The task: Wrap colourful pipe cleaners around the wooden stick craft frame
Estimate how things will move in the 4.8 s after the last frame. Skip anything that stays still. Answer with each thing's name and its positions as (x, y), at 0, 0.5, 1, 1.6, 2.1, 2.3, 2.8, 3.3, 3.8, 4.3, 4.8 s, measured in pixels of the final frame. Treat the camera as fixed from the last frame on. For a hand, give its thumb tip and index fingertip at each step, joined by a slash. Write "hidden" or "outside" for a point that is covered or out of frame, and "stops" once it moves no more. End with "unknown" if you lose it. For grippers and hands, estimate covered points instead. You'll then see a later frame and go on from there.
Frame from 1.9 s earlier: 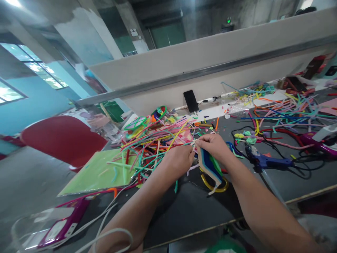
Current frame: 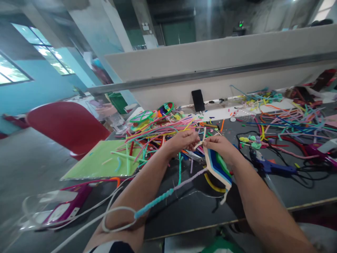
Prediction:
multicoloured woven pipe cleaner craft with handle: (215, 164) (217, 162) (216, 158) (217, 157) (217, 158) (217, 158) (216, 159) (214, 159) (217, 164) stops
left hand: (200, 134)/(199, 141) (203, 143)/(203, 147) (203, 140)/(201, 144) (207, 151)/(206, 153) (211, 158)/(208, 157) (209, 156)/(208, 155) (210, 153)/(205, 153) (203, 143)/(198, 146) (207, 144)/(200, 148) (201, 139)/(203, 136) (203, 143)/(206, 141)
right hand: (202, 144)/(204, 148) (206, 140)/(207, 145) (210, 139)/(208, 142) (207, 140)/(206, 142) (207, 141)/(208, 143) (206, 141)/(209, 143) (204, 143)/(209, 145) (204, 143)/(205, 144) (203, 147)/(209, 149) (205, 143)/(210, 145) (204, 144)/(209, 147)

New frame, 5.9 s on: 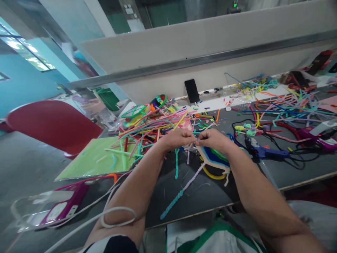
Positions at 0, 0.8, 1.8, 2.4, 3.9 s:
multicoloured woven pipe cleaner craft with handle: (212, 156) (189, 125) (188, 131) (187, 136) (170, 117)
left hand: (197, 140)/(192, 147) (173, 119)/(171, 127) (180, 127)/(183, 130) (182, 131)/(187, 132) (168, 125)/(167, 117)
right hand: (195, 144)/(199, 144) (202, 128)/(201, 128) (201, 130)/(197, 129) (199, 133)/(195, 131) (195, 136)/(186, 133)

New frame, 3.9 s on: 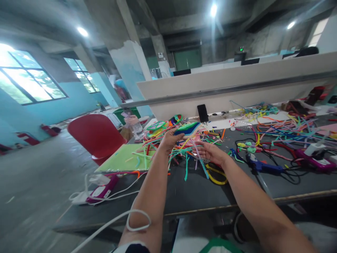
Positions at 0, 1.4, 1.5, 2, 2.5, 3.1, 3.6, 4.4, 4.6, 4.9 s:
multicoloured woven pipe cleaner craft with handle: (187, 130) (200, 124) (199, 123) (198, 123) (198, 122) (200, 122) (198, 121) (197, 122) (201, 123) (201, 123)
left hand: (185, 135)/(185, 130) (191, 138)/(193, 137) (191, 138)/(193, 137) (191, 139)/(193, 137) (200, 143)/(200, 143) (197, 140)/(203, 142) (194, 139)/(205, 142) (197, 141)/(209, 144) stops
right hand: (204, 144)/(197, 143) (201, 144)/(200, 141) (201, 144)/(199, 141) (203, 144)/(202, 139) (202, 144)/(202, 140) (204, 142)/(202, 138) (210, 136)/(207, 137) (209, 136)/(208, 135) (216, 132)/(214, 131) (219, 130)/(216, 129)

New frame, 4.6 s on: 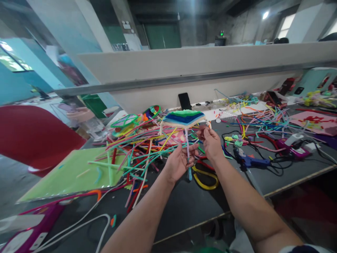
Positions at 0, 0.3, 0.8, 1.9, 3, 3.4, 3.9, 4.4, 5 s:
multicoloured woven pipe cleaner craft with handle: (184, 119) (185, 119) (185, 121) (183, 119) (175, 117) (178, 117) stops
left hand: (182, 142)/(198, 146) (182, 143)/(196, 143) (182, 143)/(195, 143) (181, 143)/(194, 142) (175, 140)/(190, 141) (176, 140)/(190, 143) (177, 141)/(191, 144) (178, 141)/(192, 143) (178, 141)/(190, 144)
right hand: (205, 130)/(201, 128) (208, 128)/(204, 126) (207, 129)/(205, 127) (208, 128)/(204, 128) (192, 138)/(190, 136) (190, 141)/(188, 138) (190, 141)/(188, 139) (191, 139)/(189, 138) (190, 140)/(185, 137)

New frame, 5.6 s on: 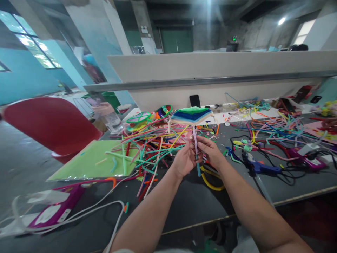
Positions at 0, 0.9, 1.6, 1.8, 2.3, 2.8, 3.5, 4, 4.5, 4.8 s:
multicoloured woven pipe cleaner craft with handle: (192, 115) (198, 114) (187, 121) (188, 121) (189, 119) (200, 114) (197, 110) (198, 110) (203, 113) (203, 113)
left hand: (190, 141)/(196, 146) (185, 140)/(186, 140) (187, 141)/(185, 139) (187, 141)/(186, 139) (186, 140)/(186, 137) (198, 146)/(198, 145) (203, 152)/(203, 150) (205, 155)/(205, 152) (208, 159)/(208, 156) (209, 160)/(209, 156)
right hand: (198, 145)/(194, 138) (202, 142)/(200, 138) (196, 147)/(194, 142) (197, 146)/(194, 142) (197, 146)/(195, 141) (202, 141)/(200, 137) (209, 134)/(203, 132) (210, 135)/(198, 133) (214, 136)/(199, 135) (215, 135)/(201, 134)

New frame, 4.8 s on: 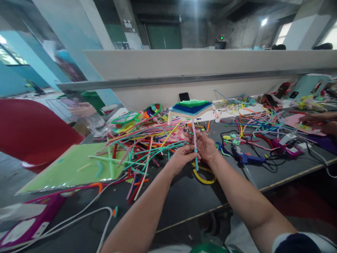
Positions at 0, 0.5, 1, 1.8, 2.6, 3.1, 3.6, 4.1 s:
multicoloured woven pipe cleaner craft with handle: (192, 110) (191, 111) (191, 110) (191, 110) (192, 111) (191, 111) (177, 109) (185, 109)
left hand: (199, 155)/(199, 152) (200, 155)/(200, 153) (200, 156)/(201, 154) (200, 155)/(199, 153) (198, 150)/(199, 152) (197, 150)/(198, 154) (190, 145)/(192, 145) (175, 137)/(176, 141)
right hand: (204, 130)/(190, 130) (203, 132)/(192, 130) (202, 132)/(192, 130) (202, 132)/(192, 130) (202, 132)/(193, 130) (203, 133)/(192, 130) (189, 140)/(185, 137) (192, 137)/(191, 137)

